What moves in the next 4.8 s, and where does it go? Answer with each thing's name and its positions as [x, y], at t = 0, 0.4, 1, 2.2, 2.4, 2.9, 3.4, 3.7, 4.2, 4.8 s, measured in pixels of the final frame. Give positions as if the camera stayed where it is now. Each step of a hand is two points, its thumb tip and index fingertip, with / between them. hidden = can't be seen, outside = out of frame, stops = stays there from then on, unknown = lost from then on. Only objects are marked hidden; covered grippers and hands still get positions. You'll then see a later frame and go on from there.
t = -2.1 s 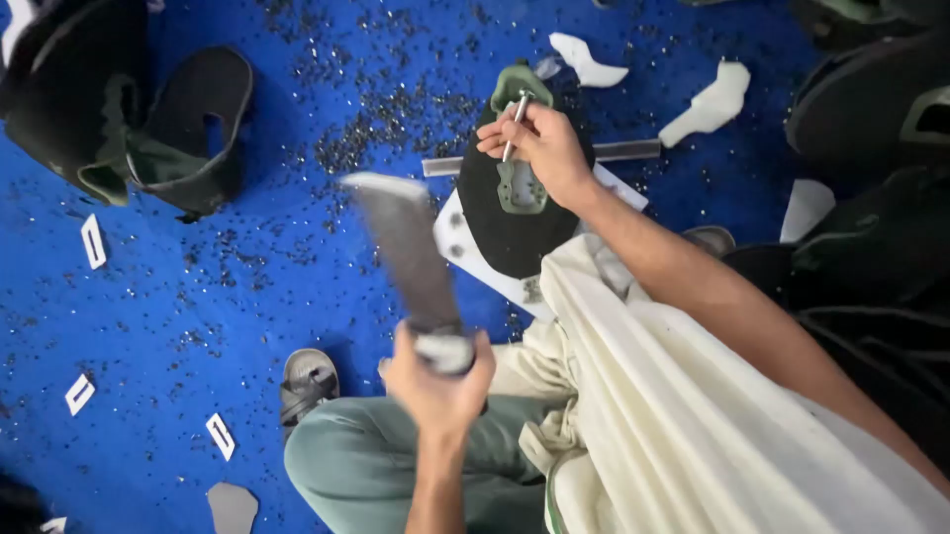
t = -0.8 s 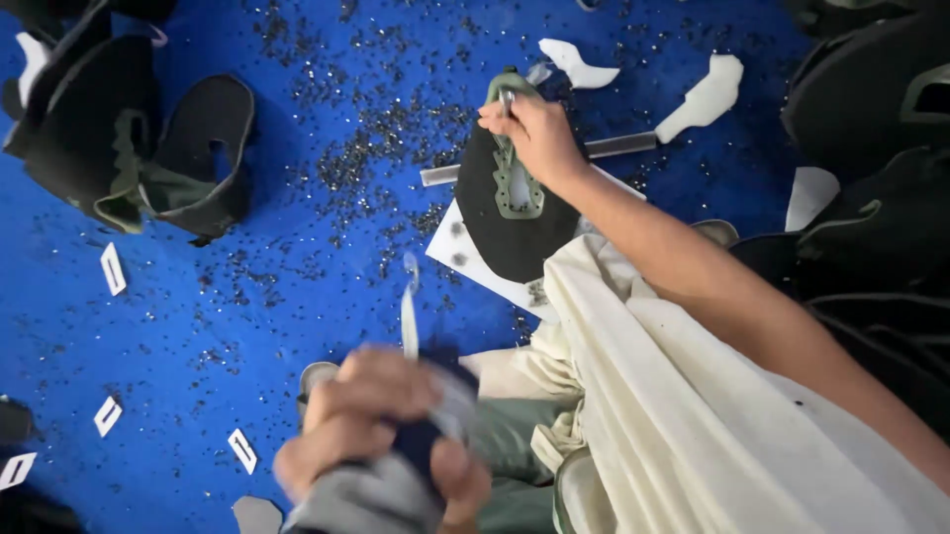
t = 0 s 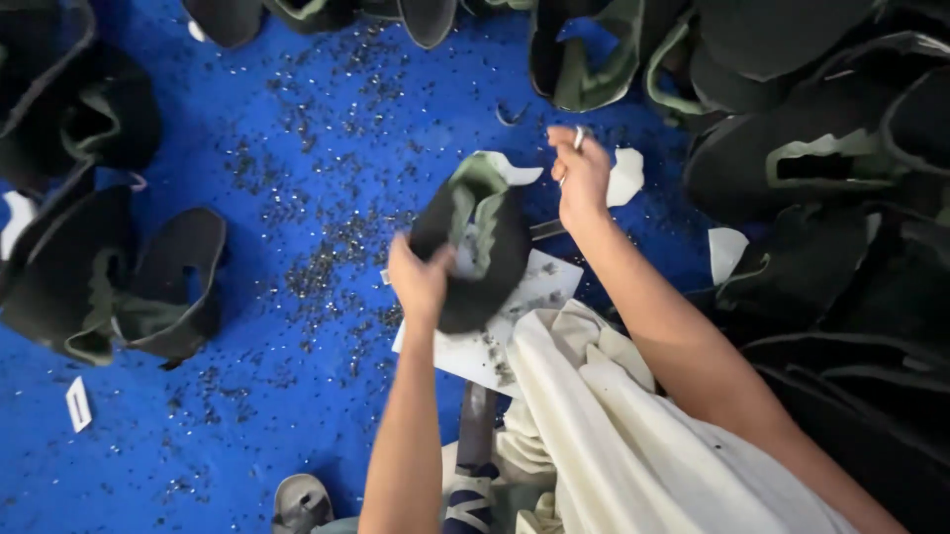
flat metal bar with wrapped handle: [475, 452] [475, 452] [475, 452] [475, 452] [475, 452] [466, 459] [301, 453] [472, 354] outside outside
small metal hole punch: [574, 148] [573, 63] [499, 245] [550, 258] [564, 236] [482, 261] [482, 275] [480, 269] [477, 259] [476, 245]
black shoe upper with green trim: [591, 47] [580, 48] [436, 298] [453, 270] [465, 279] [447, 295] stops
left hand: [440, 253]/[400, 242] [383, 342]/[389, 325] [391, 304]/[386, 293] [449, 302]/[400, 277] [463, 314]/[412, 284] [481, 513]/[439, 463] outside/[345, 487] [486, 410]/[457, 400] [448, 487]/[401, 482] [453, 463]/[398, 451]
right hand: [566, 141]/[558, 134] [540, 96]/[558, 44] [474, 272]/[472, 239] [554, 263]/[539, 243] [558, 254]/[556, 247] [478, 276]/[476, 276] [478, 285]/[466, 277] [488, 279]/[473, 277] [474, 271]/[468, 272] [471, 257]/[466, 254]

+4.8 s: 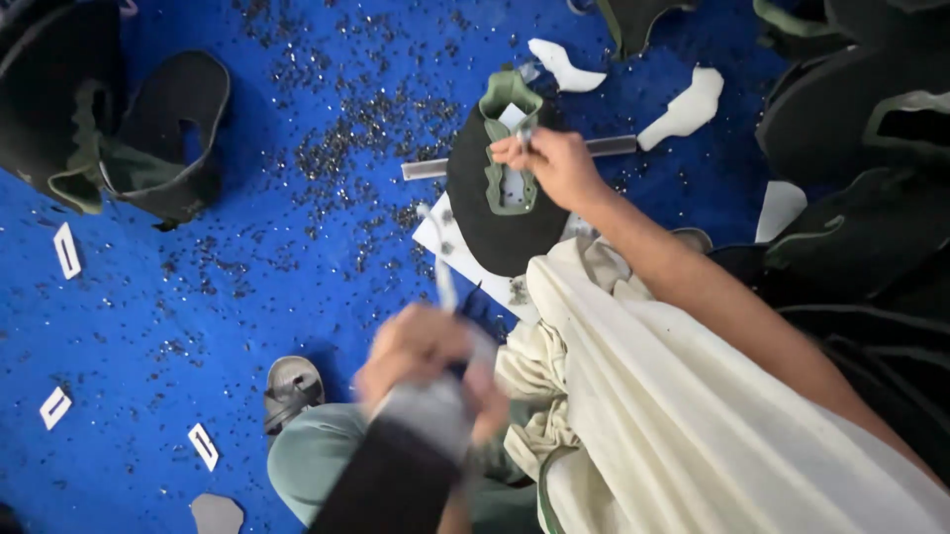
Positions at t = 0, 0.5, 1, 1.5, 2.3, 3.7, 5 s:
flat metal bar with wrapped handle: [398, 467] [319, 487] [438, 283] [476, 262] [461, 274] [442, 301] [461, 276]
small metal hole punch: [524, 144] [526, 114] [534, 90] [543, 110] hidden [496, 164] [503, 139]
left hand: [492, 364]/[437, 344] [467, 359]/[422, 358] [487, 329]/[453, 323] [500, 299]/[470, 282] [488, 328]/[455, 313] [486, 348]/[458, 346] [491, 315]/[460, 311]
right hand: [516, 158]/[511, 154] [515, 116]/[512, 119] [527, 82]/[521, 86] [542, 98]/[531, 105] [483, 205]/[462, 194] [487, 160]/[483, 165] [491, 147]/[483, 144]

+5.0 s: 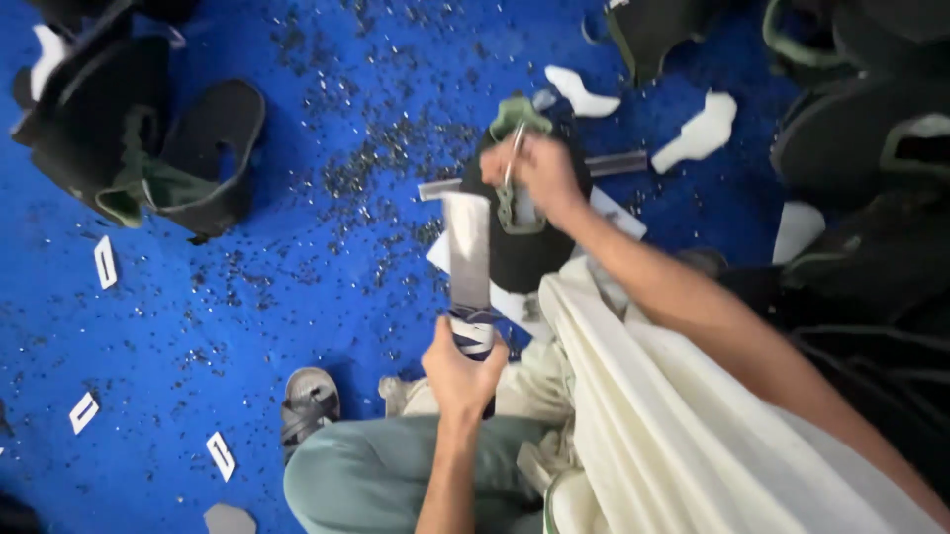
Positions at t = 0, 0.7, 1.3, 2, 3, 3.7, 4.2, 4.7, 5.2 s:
flat metal bar with wrapped handle: [469, 282] [423, 287] [474, 356] [470, 365] stops
small metal hole punch: [514, 153] [517, 116] [606, 91] [590, 215] hidden hidden hidden hidden hidden
black shoe upper with green trim: [661, 30] [661, 30] [661, 30] [529, 184] [516, 191] [517, 173] [512, 181] [526, 187] [526, 187]
left hand: [499, 323]/[469, 317] [489, 342]/[447, 338] [480, 391]/[440, 378] [442, 165]/[440, 159] [469, 256]/[473, 219] [509, 229]/[510, 178] [514, 276]/[520, 229] [543, 290]/[533, 250] [544, 293]/[535, 254]
right hand: [502, 160]/[494, 157] [510, 108]/[504, 115] [604, 76]/[591, 76] [576, 216]/[571, 206] [604, 181]/[573, 164] [592, 180]/[549, 125] [577, 226]/[538, 190] [556, 231]/[559, 197] [551, 242]/[559, 220]

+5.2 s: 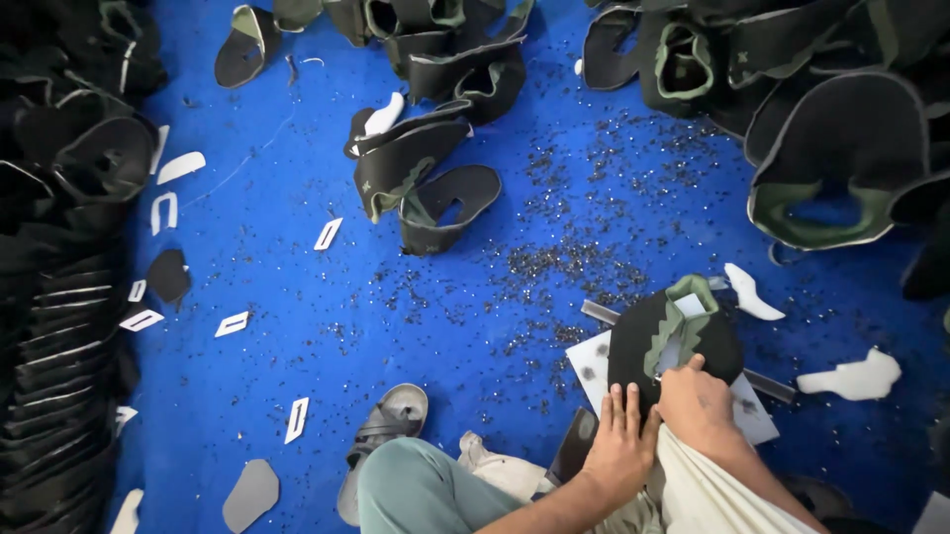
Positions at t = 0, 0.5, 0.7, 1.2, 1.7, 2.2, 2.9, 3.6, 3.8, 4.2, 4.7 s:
flat metal bar with wrapped handle: [573, 452] [573, 452] [573, 452] [573, 452] [578, 459] [578, 361] [484, 426] [560, 480] [634, 389] [560, 474] [500, 390]
small metal hole punch: hidden [658, 377] [660, 372] [674, 355] [691, 335] [678, 336] [686, 337] [692, 320] [684, 336] [704, 305] [711, 294]
left hand: [644, 445]/[650, 404] [549, 293]/[514, 238] [314, 160]/[230, 114] [413, 265]/[418, 216] [569, 526]/[548, 458] [602, 500]/[553, 402] [619, 468]/[584, 440] [630, 455]/[596, 432] [633, 444]/[612, 413] [632, 439]/[601, 402] [637, 447]/[607, 421]
right hand: [666, 404]/[680, 388] [674, 384]/[680, 374] [672, 386]/[677, 373] [682, 379]/[687, 375] [684, 344]/[677, 338] [672, 351]/[666, 347] [674, 341]/[669, 341] [683, 327]/[674, 326] [684, 340]/[672, 328] [685, 311]/[684, 308] [703, 289]/[698, 294]

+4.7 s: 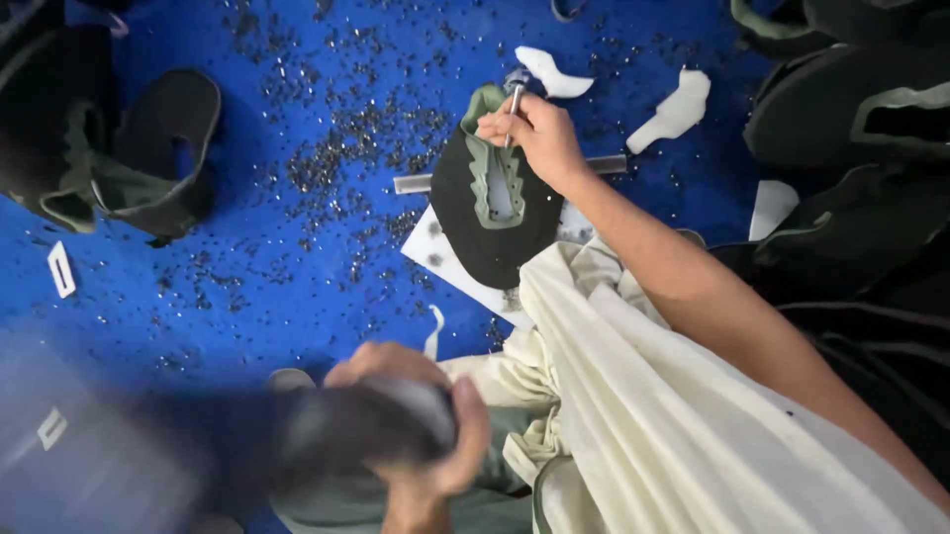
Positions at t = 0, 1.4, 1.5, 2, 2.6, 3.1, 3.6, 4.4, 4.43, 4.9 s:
flat metal bar with wrapped handle: [252, 445] [248, 481] [358, 528] [304, 515] [337, 529] [380, 314] [445, 307] [474, 373] stops
small metal hole punch: [512, 113] [478, 174] [476, 172] [483, 153] [477, 136] [487, 127] [520, 106] outside outside [543, 186]
black shoe upper with green trim: outside outside outside outside outside outside outside outside outside [434, 220]
left hand: [473, 366]/[429, 362] [458, 390]/[412, 394] [463, 383]/[419, 386] [444, 396]/[405, 401] [452, 345]/[404, 345] [462, 365]/[417, 357] [480, 375]/[439, 352] [372, 232]/[369, 214] [376, 239]/[368, 217] [437, 255]/[375, 232]
right hand: [502, 112]/[499, 120] [469, 173]/[463, 179] [469, 184]/[461, 187] [474, 154]/[469, 159] [476, 137]/[469, 147] [482, 113]/[473, 124] [524, 94]/[509, 111] [574, 3]/outside [563, 21]/[557, 12] [521, 207]/[539, 185]

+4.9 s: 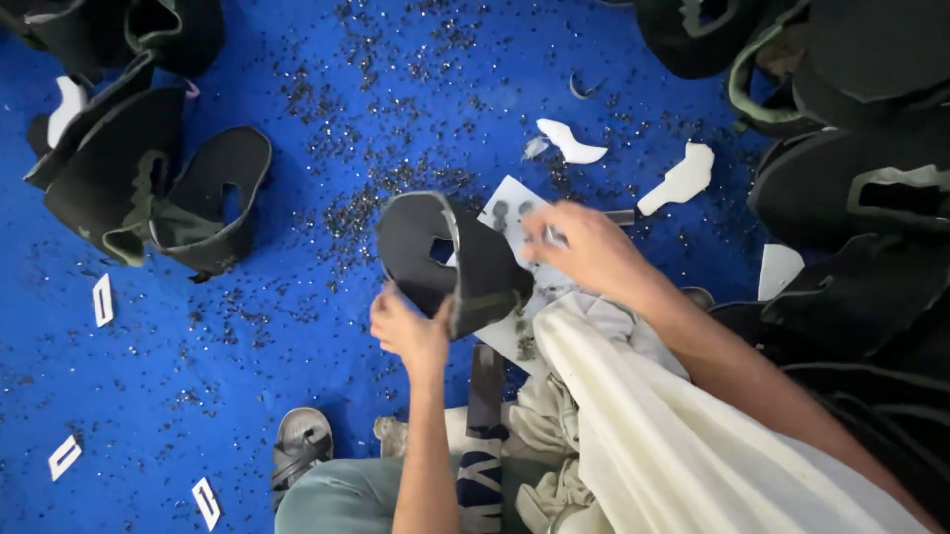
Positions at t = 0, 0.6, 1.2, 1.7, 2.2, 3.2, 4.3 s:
flat metal bar with wrapped handle: [484, 415] [484, 415] [484, 415] [480, 413] [425, 368] [400, 518] [416, 332]
small metal hole punch: [552, 236] [624, 103] [554, 185] [512, 233] [509, 244] [513, 227] [526, 185]
black shoe upper with green trim: [450, 264] [504, 126] [509, 242] stops
left hand: [449, 297]/[392, 273] [457, 156]/[444, 131] [503, 337]/[515, 289] [509, 472]/[465, 411] [474, 472]/[414, 404] [481, 419]/[432, 419] [487, 389]/[446, 387]
right hand: [531, 255]/[549, 235] [566, 143]/[565, 113] [572, 270]/[541, 252] [508, 243]/[503, 242] [507, 251]/[492, 249] [510, 236]/[498, 231] [524, 178]/[518, 183]

